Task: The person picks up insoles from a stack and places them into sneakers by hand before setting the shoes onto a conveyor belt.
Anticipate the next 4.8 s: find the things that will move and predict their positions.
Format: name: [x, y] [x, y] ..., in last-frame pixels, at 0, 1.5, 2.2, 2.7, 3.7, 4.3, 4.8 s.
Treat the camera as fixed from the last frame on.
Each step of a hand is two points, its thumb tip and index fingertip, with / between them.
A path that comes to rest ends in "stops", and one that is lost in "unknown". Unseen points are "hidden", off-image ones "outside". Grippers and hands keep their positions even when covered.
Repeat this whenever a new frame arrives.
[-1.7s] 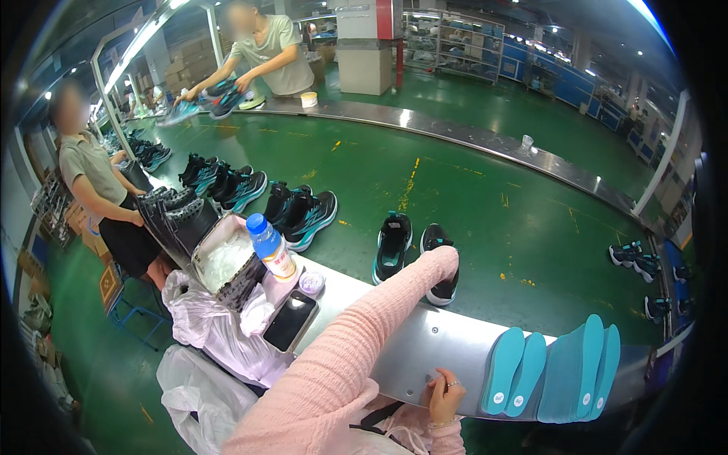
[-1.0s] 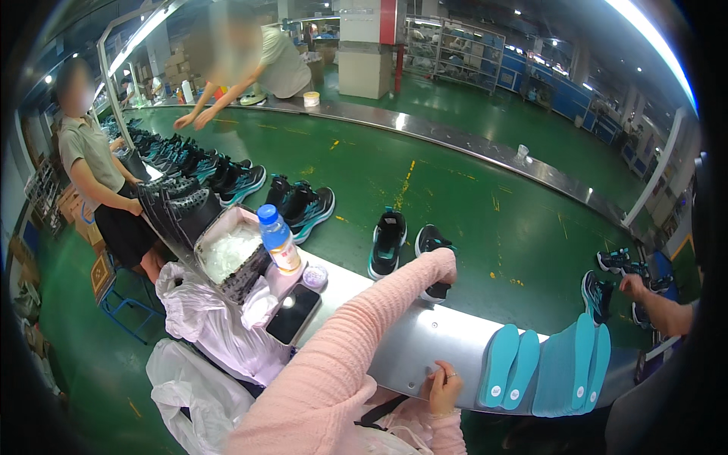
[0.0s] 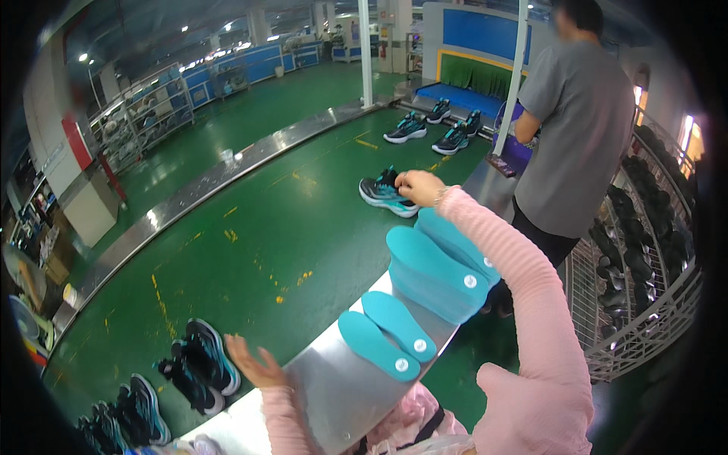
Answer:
black and teal sneaker: [388, 193] [269, 316] [265, 319] [246, 308] [262, 323] [247, 331] [249, 334]
teal insole: [378, 345] [362, 334] [284, 326] hidden hidden hidden hidden
left hand: [256, 352]/[235, 337] [281, 337]/[268, 326] [239, 299]/[239, 307] [248, 320]/[245, 310] [257, 328]/[253, 320] [248, 343]/[240, 330] [252, 344]/[242, 336]
right hand: [402, 193]/[398, 188] [374, 362]/[367, 334] [303, 330]/[304, 324] [251, 325]/[256, 323] [348, 393]/[341, 389] [337, 401]/[331, 395] [348, 397]/[342, 393]

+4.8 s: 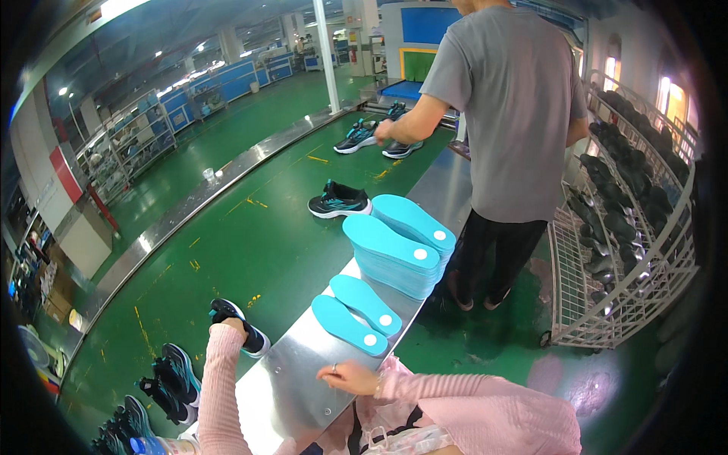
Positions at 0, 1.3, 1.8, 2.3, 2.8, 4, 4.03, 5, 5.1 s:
black and teal sneaker: [240, 326] [234, 333] [192, 342] stops
black and teal sneaker: [339, 201] [287, 272] [250, 312] [250, 312] [250, 312] [227, 324] [227, 323] [233, 333] [233, 334]
teal insole: [365, 304] [365, 304] [365, 304] [366, 298] [290, 317] hidden hidden hidden hidden
left hand: [243, 335]/[234, 329] [214, 323]/[212, 324] outside outside [216, 337]/[208, 328] [216, 314]/[205, 309] [215, 315]/[205, 309] [231, 342]/[227, 333] [229, 341]/[226, 334]
right hand: [329, 376]/[324, 373] [280, 267]/[280, 267] [307, 309]/[292, 290] [373, 314]/[367, 283] [295, 310]/[299, 312] [219, 331]/[222, 327] [219, 332]/[222, 328] [318, 398]/[312, 393] [317, 400]/[312, 395]

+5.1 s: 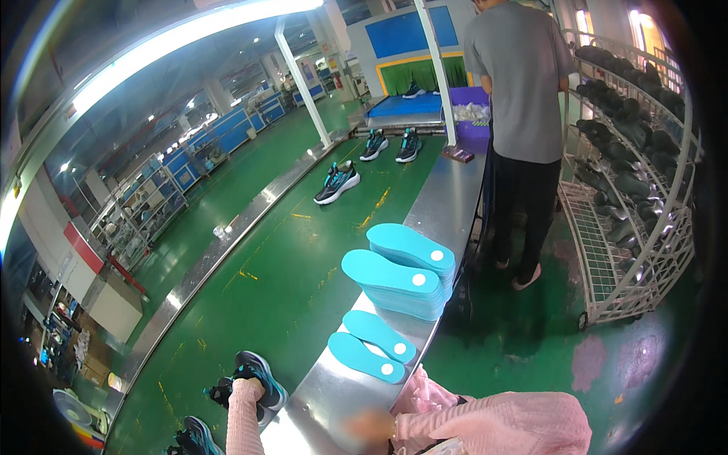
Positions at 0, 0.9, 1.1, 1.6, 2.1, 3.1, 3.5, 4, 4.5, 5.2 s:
black and teal sneaker: [224, 395] [219, 408] [218, 409] [216, 409] [213, 414] [211, 414] [211, 422] [208, 425] [197, 432] [197, 432]
black and teal sneaker: [263, 380] [241, 403] stops
black and teal sneaker: hidden hidden hidden hidden hidden [335, 243] [303, 292] [274, 341] stops
teal insole: [390, 272] [390, 272] [390, 272] [390, 272] [390, 272] [390, 272] [390, 272] [390, 272] [388, 264] [297, 318]
left hand: [261, 386]/[258, 380] [228, 390]/[234, 390] [220, 385]/[229, 385] [220, 390]/[226, 389] [218, 397]/[222, 394] [219, 413]/[222, 414] [219, 408]/[224, 410] [223, 412]/[222, 416] unknown
right hand: [351, 429]/[346, 425] [359, 432]/[349, 429] [361, 428]/[352, 426] [361, 427]/[356, 426] [357, 426]/[352, 426] [365, 236]/[365, 230] [304, 295]/[307, 293] [309, 334]/[297, 322] [404, 286]/[392, 252] [319, 321]/[316, 316]

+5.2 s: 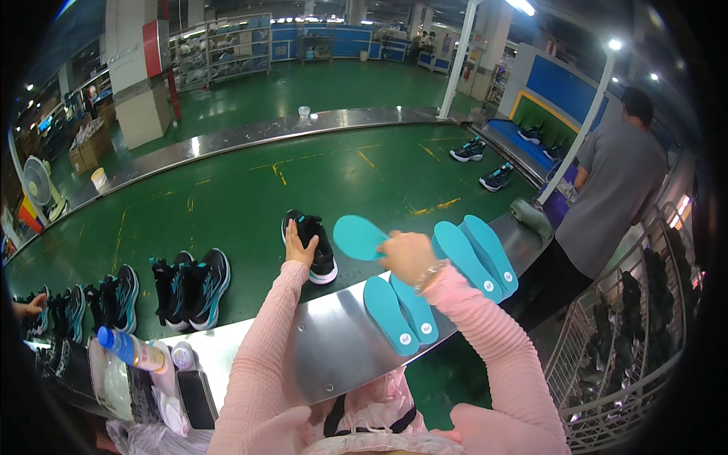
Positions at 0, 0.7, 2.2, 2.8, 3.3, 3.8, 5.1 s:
black and teal sneaker: [311, 246] [303, 259] [297, 261] [294, 261] [289, 261] [288, 258] [279, 256]
black and teal sneaker: [449, 156] [449, 156] [449, 156] [449, 156] [449, 156] [419, 204] [375, 219]
left hand: [309, 236]/[293, 222] [292, 240]/[284, 234] [300, 287]/[286, 268] [291, 287]/[278, 272] [292, 289]/[278, 274] [297, 289]/[284, 274] [295, 277]/[281, 268]
right hand: [385, 257]/[386, 251] [312, 265]/[314, 264] [460, 272]/[474, 252] [459, 271]/[475, 252] [461, 224]/[466, 217] [417, 209]/[418, 206] [364, 223]/[366, 218]

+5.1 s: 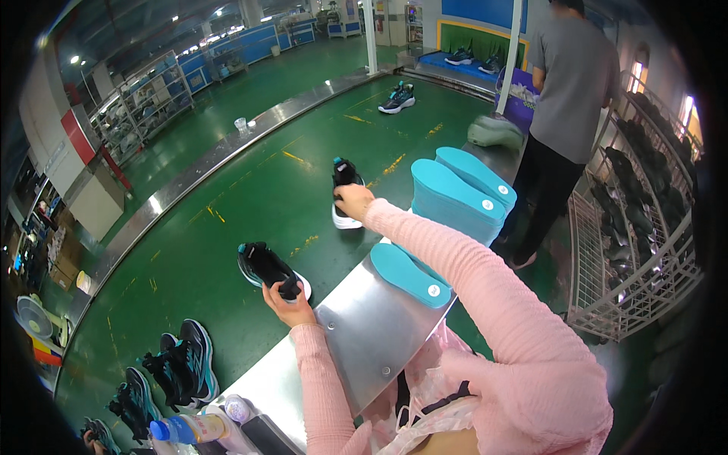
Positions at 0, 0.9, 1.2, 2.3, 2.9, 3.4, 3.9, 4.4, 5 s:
black and teal sneaker: [273, 273] [286, 265] [283, 269] [331, 347] [332, 350] [321, 351] stops
black and teal sneaker: [347, 193] [319, 243] [319, 243] [387, 315] [368, 322] [361, 328] stops
black and teal sneaker: [464, 108] [464, 108] [464, 108] [464, 108] [464, 108] [464, 108] [410, 148] [341, 186] [276, 271]
left hand: [298, 285]/[281, 284] [305, 287]/[278, 273] [299, 292]/[270, 278] [279, 291]/[292, 289] [279, 291]/[290, 287] [254, 304]/[263, 302] [242, 329]/[254, 329] [252, 320]/[254, 320] [278, 295]/[269, 282]
right hand: [339, 203]/[338, 197] [325, 317]/[322, 314] [325, 309]/[320, 295] [386, 306]/[380, 302] [388, 319]/[376, 309] [401, 193]/[396, 181] [441, 153]/[431, 145] [330, 189]/[333, 184] [396, 253]/[392, 232]

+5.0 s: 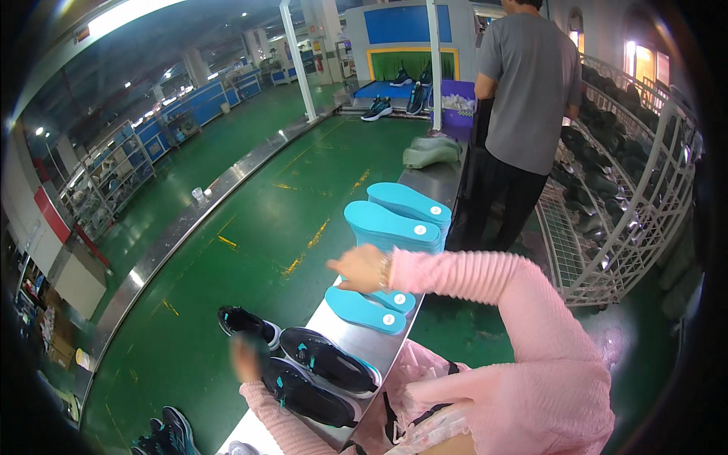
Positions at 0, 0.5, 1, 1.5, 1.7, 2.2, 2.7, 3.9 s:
black and teal sneaker: [249, 326] [251, 329] [252, 323] [247, 332] [245, 332] [230, 341] [233, 332] [232, 343]
teal insole: [365, 311] [365, 311] [353, 308] [247, 321] hidden hidden hidden hidden
left hand: [258, 348]/[247, 337] [245, 329]/[237, 323] [228, 315]/[223, 319] [230, 322]/[223, 325] [235, 322]/[226, 321] [227, 339]/[222, 333] [218, 333]/[211, 328] [216, 339]/[206, 329]
right hand: [342, 293]/[336, 275] [377, 318]/[367, 294] [373, 325]/[362, 302] [269, 315]/[269, 312] [255, 327]/[258, 325] [235, 344]/[238, 341] [234, 349]/[235, 348] [279, 361]/[276, 362]

